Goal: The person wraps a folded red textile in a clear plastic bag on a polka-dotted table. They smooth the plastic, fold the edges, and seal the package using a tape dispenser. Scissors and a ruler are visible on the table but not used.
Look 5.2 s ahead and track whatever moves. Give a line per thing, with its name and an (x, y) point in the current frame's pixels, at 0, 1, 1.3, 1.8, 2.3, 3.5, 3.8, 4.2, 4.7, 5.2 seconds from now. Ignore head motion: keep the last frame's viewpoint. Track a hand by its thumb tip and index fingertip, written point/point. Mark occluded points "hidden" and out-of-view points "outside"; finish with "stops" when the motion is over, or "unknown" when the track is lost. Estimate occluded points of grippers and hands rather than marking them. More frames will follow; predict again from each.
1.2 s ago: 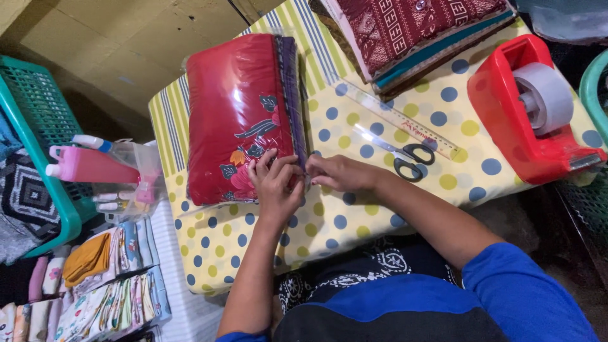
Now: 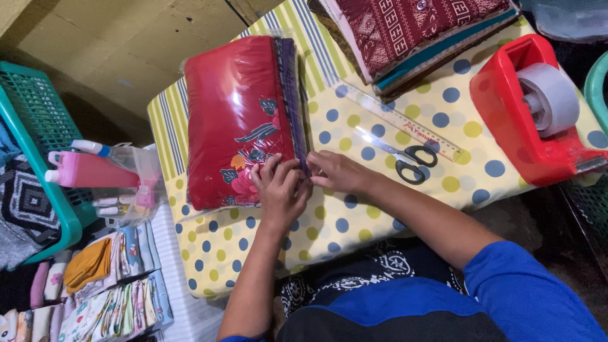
red floral textile bundle in clear plastic bag: (243, 122) (243, 124) (243, 124) (239, 130) (229, 138) (228, 137) (228, 138) (229, 140) (227, 138) (232, 134)
strip of clear tape: hidden hidden hidden hidden (593, 158) (596, 159) (593, 166) (599, 176) (452, 228) (321, 189)
right hand: (314, 181)/(307, 164) (311, 180)/(307, 162) (315, 183)/(306, 167) (379, 166)/(378, 159) (607, 156)/(601, 157) outside/(606, 173) (606, 178)/(600, 176) (606, 185)/(604, 187) (466, 244)/(464, 245) (327, 198)/(322, 185)

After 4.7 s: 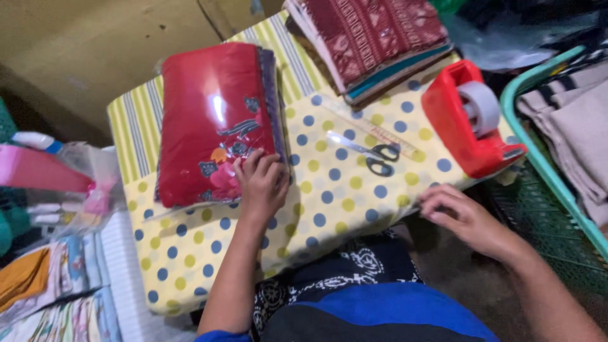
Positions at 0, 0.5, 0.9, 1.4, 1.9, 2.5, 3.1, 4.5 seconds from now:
strip of clear tape: (417, 206) (304, 179) (300, 168) (296, 164) (283, 178) (267, 175) (265, 177) hidden
left hand: (284, 173)/(281, 169) (285, 173)/(283, 172) (287, 173)/(283, 169) (288, 175)/(280, 185) (278, 183)/(279, 182) (278, 182)/(276, 182) (278, 184)/(277, 182) (285, 181)/(272, 177)
right hand: (429, 218)/(427, 220) (309, 187)/(305, 175) (306, 173)/(306, 174) (304, 166)/(297, 162) (295, 178)/(287, 175) (291, 169)/(271, 179) (283, 173)/(273, 176) (285, 168)/(282, 154)

